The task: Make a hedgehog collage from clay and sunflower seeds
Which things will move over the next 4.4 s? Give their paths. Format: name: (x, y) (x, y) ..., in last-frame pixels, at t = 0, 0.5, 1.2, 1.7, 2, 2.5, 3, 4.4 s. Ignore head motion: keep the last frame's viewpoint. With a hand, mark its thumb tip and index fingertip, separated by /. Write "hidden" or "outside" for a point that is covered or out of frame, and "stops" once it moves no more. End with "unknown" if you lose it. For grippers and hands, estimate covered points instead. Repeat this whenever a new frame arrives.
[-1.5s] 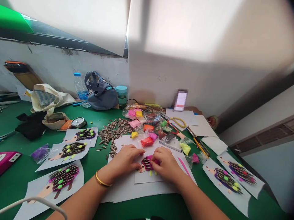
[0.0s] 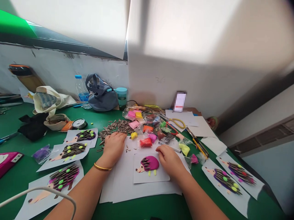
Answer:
left hand: (123, 139)/(127, 137) (123, 134)/(126, 130) (138, 153)/(146, 149) (142, 157)/(148, 154) (142, 159)/(149, 159) (141, 159)/(148, 160) (123, 137)/(129, 130) (126, 135)/(128, 135)
right hand: (161, 152)/(156, 152) (161, 151)/(156, 151) (156, 155)/(154, 158) (154, 157)/(152, 159) (153, 158)/(151, 159) (153, 158)/(151, 159) (157, 155)/(154, 157) (156, 154)/(153, 155)

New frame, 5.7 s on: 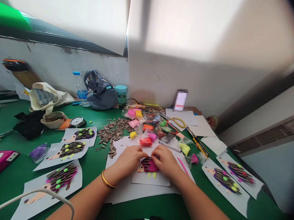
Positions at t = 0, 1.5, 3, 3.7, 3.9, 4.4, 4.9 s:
left hand: (138, 157)/(149, 158) (121, 136)/(121, 138) (139, 151)/(144, 152) (126, 139)/(128, 135) (121, 135)/(122, 135) (138, 143)/(142, 141) (149, 158)/(149, 159)

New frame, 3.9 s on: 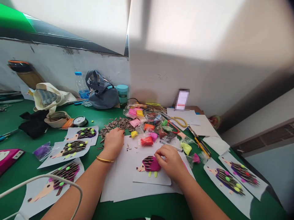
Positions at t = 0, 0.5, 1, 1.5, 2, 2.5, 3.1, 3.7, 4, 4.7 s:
left hand: (123, 135)/(123, 134) (139, 142)/(143, 140) (150, 157)/(150, 159) (138, 148)/(141, 149) (136, 146)/(140, 145) (135, 144)/(139, 144) (135, 147)/(136, 147) (136, 143)/(137, 144) (135, 143)/(137, 144) (118, 129)/(120, 129)
right hand: (157, 154)/(156, 158) (157, 156)/(155, 154) (158, 160)/(155, 161) (158, 162)/(155, 163) (157, 163)/(154, 164) (155, 162)/(152, 164) (165, 154)/(159, 153) (163, 151)/(159, 152) (161, 151)/(158, 151) (162, 153)/(159, 154)

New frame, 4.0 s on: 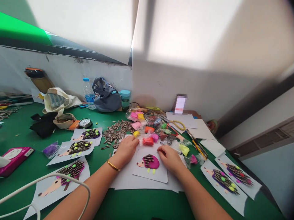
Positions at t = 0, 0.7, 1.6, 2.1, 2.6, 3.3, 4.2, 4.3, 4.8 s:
small handful of sunflower seeds: hidden hidden hidden hidden hidden (143, 148) (146, 158) (145, 159) hidden
left hand: (137, 144)/(138, 145) (122, 130)/(123, 130) (122, 136)/(123, 137) (121, 136)/(124, 134) (121, 133)/(125, 130) (145, 145)/(144, 139) (149, 150)/(149, 153) (151, 151)/(150, 154) (147, 152)/(147, 156)
right hand: (161, 152)/(158, 152) (162, 154)/(159, 155) (162, 154)/(159, 155) (161, 158)/(159, 155) (160, 150)/(157, 150) (157, 150)/(154, 148) (152, 159)/(147, 156) (153, 158)/(148, 156) (155, 154)/(154, 157)

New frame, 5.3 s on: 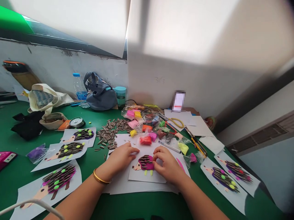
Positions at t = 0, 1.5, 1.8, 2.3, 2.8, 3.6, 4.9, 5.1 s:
small handful of sunflower seeds: hidden hidden hidden (133, 147) (144, 161) hidden hidden hidden
striped sunflower seed: hidden hidden hidden hidden hidden (154, 156) (150, 161) (150, 161)
left hand: (134, 156)/(140, 152) (135, 156)/(140, 152) (135, 156)/(139, 153) (136, 152)/(142, 143) (147, 167)/(156, 154) (135, 155)/(141, 153) stops
right hand: (156, 162)/(153, 163) (149, 163)/(148, 164) (150, 163)/(149, 164) (153, 158)/(149, 157) (148, 162)/(145, 157) (157, 158)/(152, 155) (154, 164)/(151, 165) (153, 164)/(151, 166)

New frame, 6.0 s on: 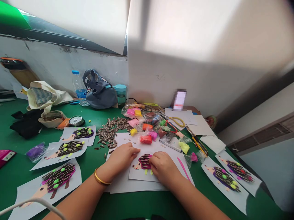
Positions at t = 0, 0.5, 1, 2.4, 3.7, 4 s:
left hand: (136, 154)/(141, 152) (135, 146)/(139, 142) (147, 153)/(148, 147) (149, 158)/(148, 165) (134, 152)/(135, 149) (134, 152)/(134, 152)
right hand: (152, 163)/(151, 166) (155, 158)/(152, 160) (146, 165)/(144, 160) (149, 163)/(145, 153) (159, 152)/(155, 152) (161, 152)/(156, 151)

